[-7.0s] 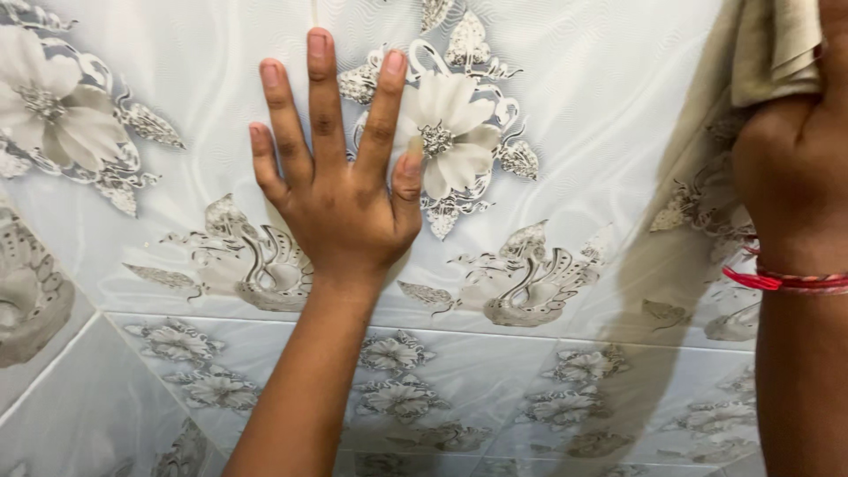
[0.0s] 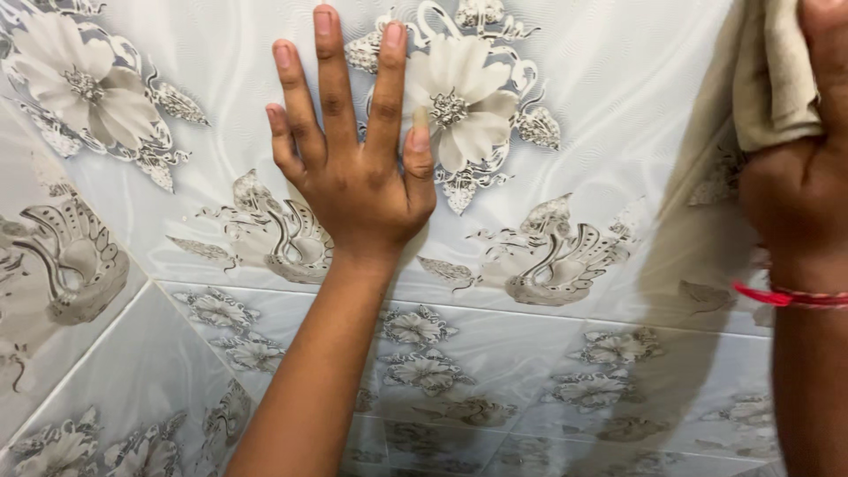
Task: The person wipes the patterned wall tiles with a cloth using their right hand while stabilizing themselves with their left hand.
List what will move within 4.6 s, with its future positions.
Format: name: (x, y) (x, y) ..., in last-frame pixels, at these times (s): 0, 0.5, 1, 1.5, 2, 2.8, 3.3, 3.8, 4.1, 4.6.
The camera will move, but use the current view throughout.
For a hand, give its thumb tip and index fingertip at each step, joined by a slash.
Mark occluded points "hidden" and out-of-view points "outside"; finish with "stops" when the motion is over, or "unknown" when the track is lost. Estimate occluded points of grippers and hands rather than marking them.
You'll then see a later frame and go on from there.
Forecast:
folded beige cloth: hidden (661, 141) (654, 75) (715, 70) (632, 157) (631, 180) (668, 62) (704, 174) (688, 132) (685, 186)
left hand: (416, 115)/(392, 34) (415, 118)/(395, 43) (406, 124)/(387, 48) (400, 120)/(376, 41) (393, 124)/(372, 46) (399, 124)/(383, 45) (395, 118)/(376, 41) (405, 121)/(385, 46) (409, 123)/(389, 50) (408, 122)/(381, 43)

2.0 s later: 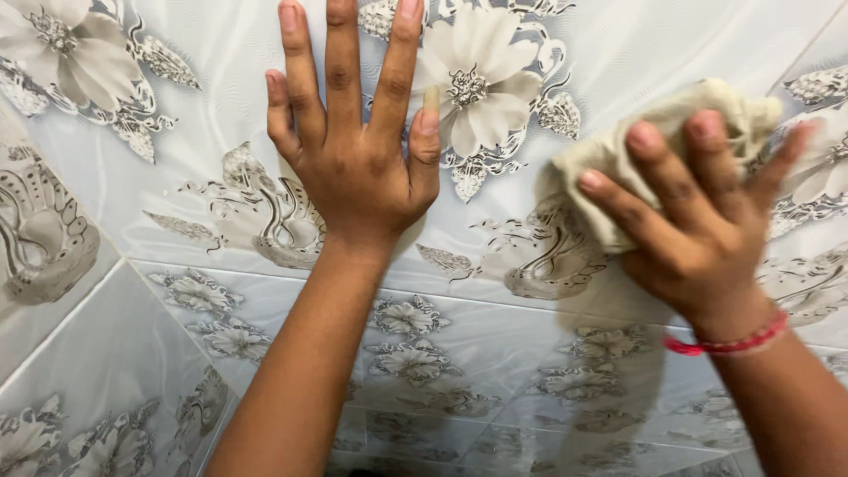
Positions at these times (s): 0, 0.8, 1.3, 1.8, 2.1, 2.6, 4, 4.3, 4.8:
folded beige cloth: (662, 159) (659, 183) (726, 59) (734, 183) (727, 137) (708, 195) (651, 191) (777, 160) (636, 192)
left hand: (426, 99)/(410, 9) (434, 98)/(423, 9) (429, 92)/(416, 3) (440, 97)/(424, 11) (443, 99)/(427, 17) (443, 98)/(420, 8) (447, 120)/(424, 56) (440, 112)/(413, 49) (440, 91)/(427, 15)
right hand: (612, 182)/(585, 158) (593, 207)/(579, 180) (673, 105)/(697, 25) (652, 217)/(664, 173) (679, 163)/(706, 114) (634, 211)/(645, 173) (604, 226)/(584, 201) (696, 198)/(719, 131) (601, 207)/(562, 174)

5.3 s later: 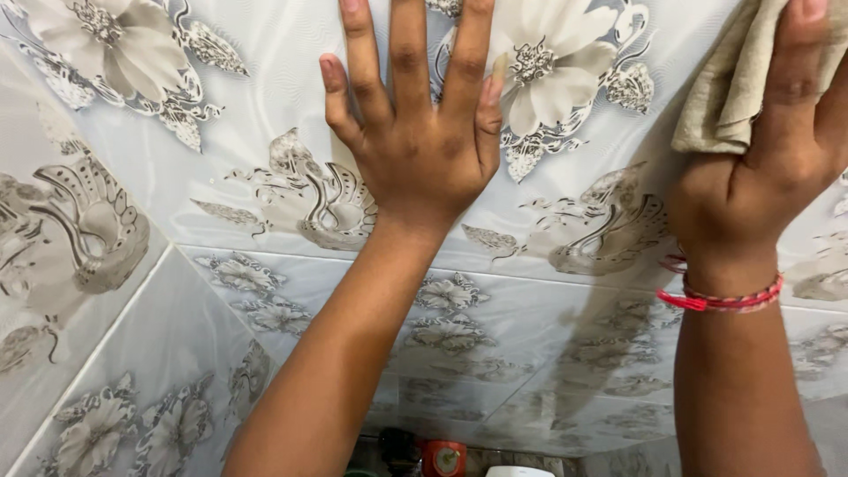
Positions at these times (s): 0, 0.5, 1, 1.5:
folded beige cloth: (749, 73) (766, 77) (713, 202) (636, 168)
left hand: (491, 72)/outside (507, 74)/outside (513, 88)/outside (501, 83)/(476, 0)
right hand: (749, 116)/(796, 27) (733, 101)/(782, 30) (652, 227)/(658, 191) (593, 197)/(578, 168)

